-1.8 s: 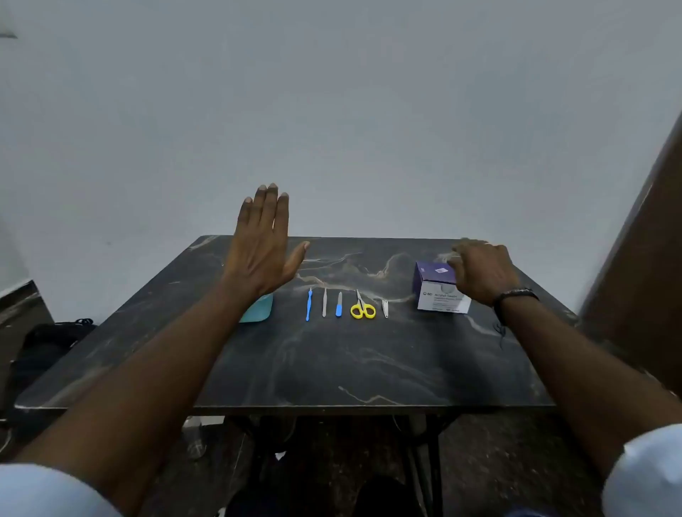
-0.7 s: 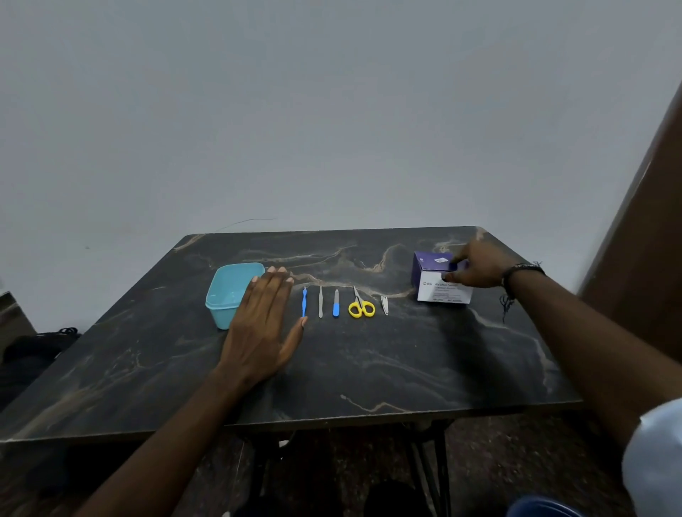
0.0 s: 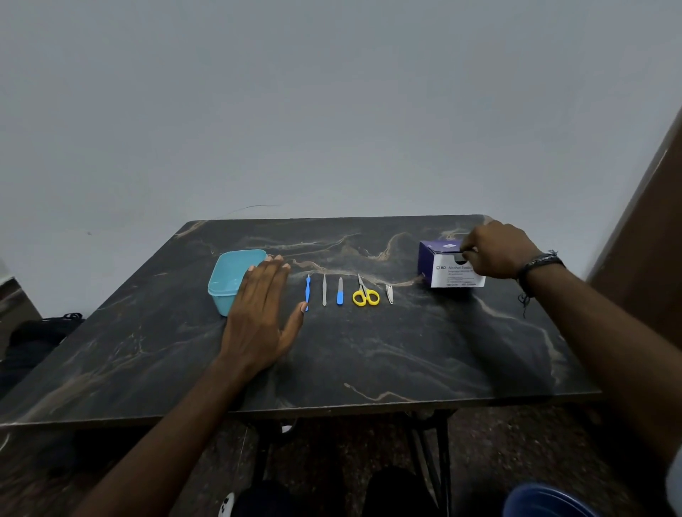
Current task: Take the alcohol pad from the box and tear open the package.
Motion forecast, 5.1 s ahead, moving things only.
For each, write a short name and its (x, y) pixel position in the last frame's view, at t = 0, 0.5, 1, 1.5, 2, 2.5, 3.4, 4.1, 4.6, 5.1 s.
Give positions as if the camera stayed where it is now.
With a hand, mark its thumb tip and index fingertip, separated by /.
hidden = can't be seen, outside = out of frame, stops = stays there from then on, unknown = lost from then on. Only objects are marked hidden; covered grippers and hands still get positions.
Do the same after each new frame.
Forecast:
left hand: (302, 303)/(284, 266) (302, 303)/(291, 270) (302, 302)/(289, 278) (299, 299)/(287, 278) (296, 297)/(285, 279) (295, 297)/(284, 281) (292, 295)/(283, 283) stops
right hand: (473, 249)/(469, 257) (471, 274)/(471, 270) (476, 285)/(468, 285) (464, 283)/(462, 274) (468, 269)/(472, 282) (458, 265)/(465, 269) (479, 261)/(471, 255) (456, 266)/(448, 261) stops

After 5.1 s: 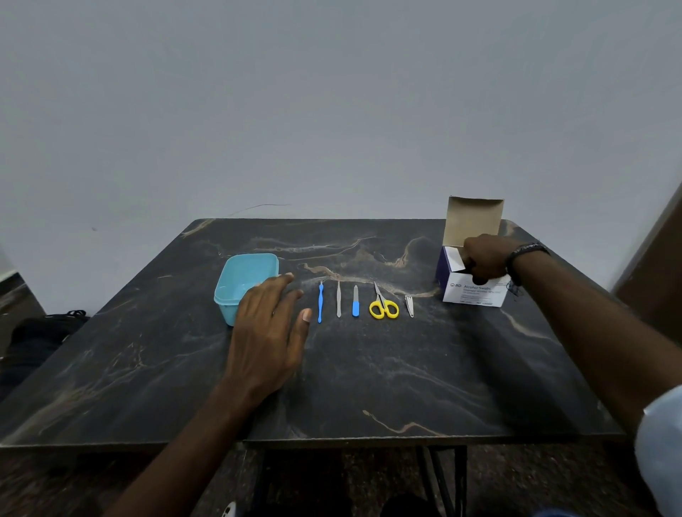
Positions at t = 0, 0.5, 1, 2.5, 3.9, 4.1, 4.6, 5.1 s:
small white printed pad wrapper: hidden (481, 259) (492, 267) (363, 297) (356, 301) stops
left hand: (302, 309)/(297, 292) (303, 309)/(296, 293) (303, 310)/(297, 295) (357, 300)/(362, 286) (348, 299)/(350, 288) (348, 299)/(350, 286) (371, 312)/(357, 277) (365, 315)/(352, 275)
right hand: (480, 280)/(479, 276) (477, 266)/(477, 272) (515, 268)/(501, 271) (384, 297)/(371, 295) (374, 302)/(372, 300) (372, 301)/(370, 300) (367, 310)/(368, 308) (368, 305)/(375, 302)

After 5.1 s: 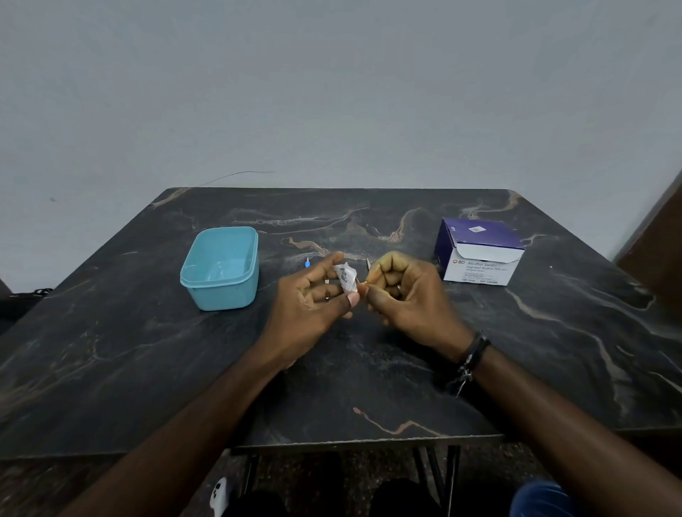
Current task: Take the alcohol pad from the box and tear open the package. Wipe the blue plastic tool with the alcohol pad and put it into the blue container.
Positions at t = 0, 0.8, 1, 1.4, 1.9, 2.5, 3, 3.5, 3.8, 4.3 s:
small white printed pad wrapper: (346, 278) (351, 282) (350, 284) (352, 287) (340, 271) (356, 283) (386, 235) hidden hidden hidden
white alcohol pad: hidden hidden hidden hidden (378, 267) hidden hidden hidden hidden (388, 237)
left hand: (356, 299)/(341, 252) (339, 288)/(344, 265) (340, 290)/(343, 270) (343, 291)/(343, 268) (331, 278)/(334, 263) (348, 287)/(347, 276) (323, 262)/(321, 269) (289, 276)/(295, 268) (291, 283)/(293, 296) (298, 277)/(291, 293)
right hand: (360, 287)/(368, 284) (366, 283)/(364, 283) (363, 287)/(362, 287) (365, 291)/(364, 294) (385, 268)/(390, 270) (366, 276)/(358, 279) (392, 231)/(410, 247) (398, 218)/(398, 226) (397, 228)/(394, 232) (390, 242)/(393, 235)

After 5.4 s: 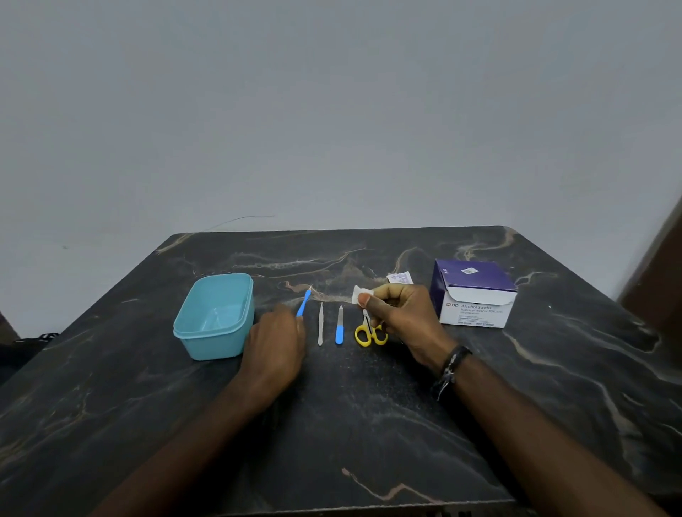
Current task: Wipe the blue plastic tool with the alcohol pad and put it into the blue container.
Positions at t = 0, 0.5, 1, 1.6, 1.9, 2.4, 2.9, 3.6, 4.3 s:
white alcohol pad: (361, 295) (364, 291) (356, 288) (355, 279) (353, 279) (362, 283) (364, 280) (358, 285) (361, 281)
slim blue plastic cuticle tool: (303, 307) (316, 287) (345, 305) (341, 300) (341, 303) (347, 311) stops
left hand: (297, 312)/(288, 327) (305, 304)/(316, 303) (340, 322)/(344, 317) (337, 320)/(342, 316) (339, 321)/(342, 316) (342, 325)/(348, 319) stops
right hand: (361, 295)/(362, 304) (366, 293)/(362, 298) (360, 286)/(356, 299) (369, 294)/(347, 282) (362, 285)/(350, 289) (363, 281)/(354, 286) stops

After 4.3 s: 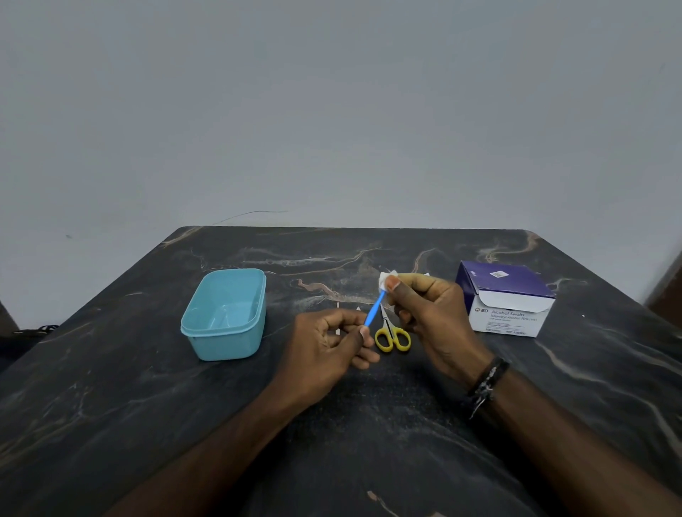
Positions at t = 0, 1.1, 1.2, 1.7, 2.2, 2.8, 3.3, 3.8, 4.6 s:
white alcohol pad: (388, 280) (392, 279) (391, 278) (361, 325) (373, 306) (362, 319) (349, 348) stops
slim blue plastic cuticle tool: (373, 312) (371, 310) (364, 304) (322, 319) (333, 291) (339, 305) (351, 320) stops
left hand: (364, 328)/(371, 322) (359, 324)/(366, 318) (351, 315)/(355, 305) (322, 288)/(299, 255) (319, 285)/(319, 277) (326, 290)/(329, 280) (350, 306)/(356, 299) (345, 296)/(349, 299) (345, 300)/(352, 303)
right hand: (388, 278)/(381, 289) (391, 277)/(384, 285) (391, 277)/(386, 286) (359, 323)/(359, 331) (372, 302)/(370, 315) (360, 313)/(355, 325) (345, 345)/(348, 355) stops

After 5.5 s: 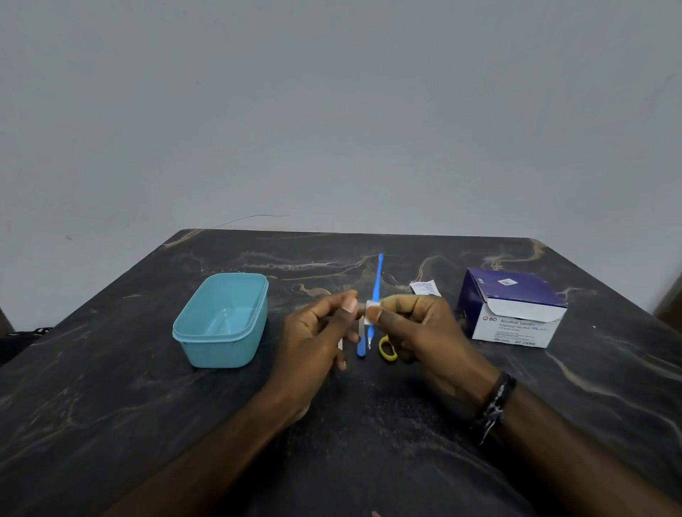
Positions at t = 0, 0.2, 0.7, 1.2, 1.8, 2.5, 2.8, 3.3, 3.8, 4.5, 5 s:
white alcohol pad: (372, 312) (376, 307) (382, 300) (388, 294) (396, 288) (367, 320) (382, 303) (376, 307) (403, 285) (357, 337) (372, 312)
slim blue plastic cuticle tool: (375, 298) (380, 292) (381, 307) (384, 311) (386, 315) (372, 302) (382, 308) (378, 306) (364, 294) (299, 296) (232, 274)
left hand: (357, 305)/(365, 299) (370, 325)/(370, 331) (372, 338)/(373, 343) (374, 343)/(376, 348) (375, 345)/(377, 348) (365, 330)/(365, 341) (371, 340)/(368, 343) (368, 337)/(365, 341) (336, 299)/(339, 306) (286, 260)/(291, 255) (249, 230)/(231, 240)
right hand: (369, 309)/(363, 321) (374, 303)/(371, 316) (380, 294)/(379, 311) (388, 289)/(382, 304) (396, 282)/(388, 294) (362, 318)/(363, 330) (379, 298)/(382, 320) (373, 301)/(375, 319) (401, 282)/(395, 296) (352, 336)/(351, 344) (370, 309)/(365, 317)

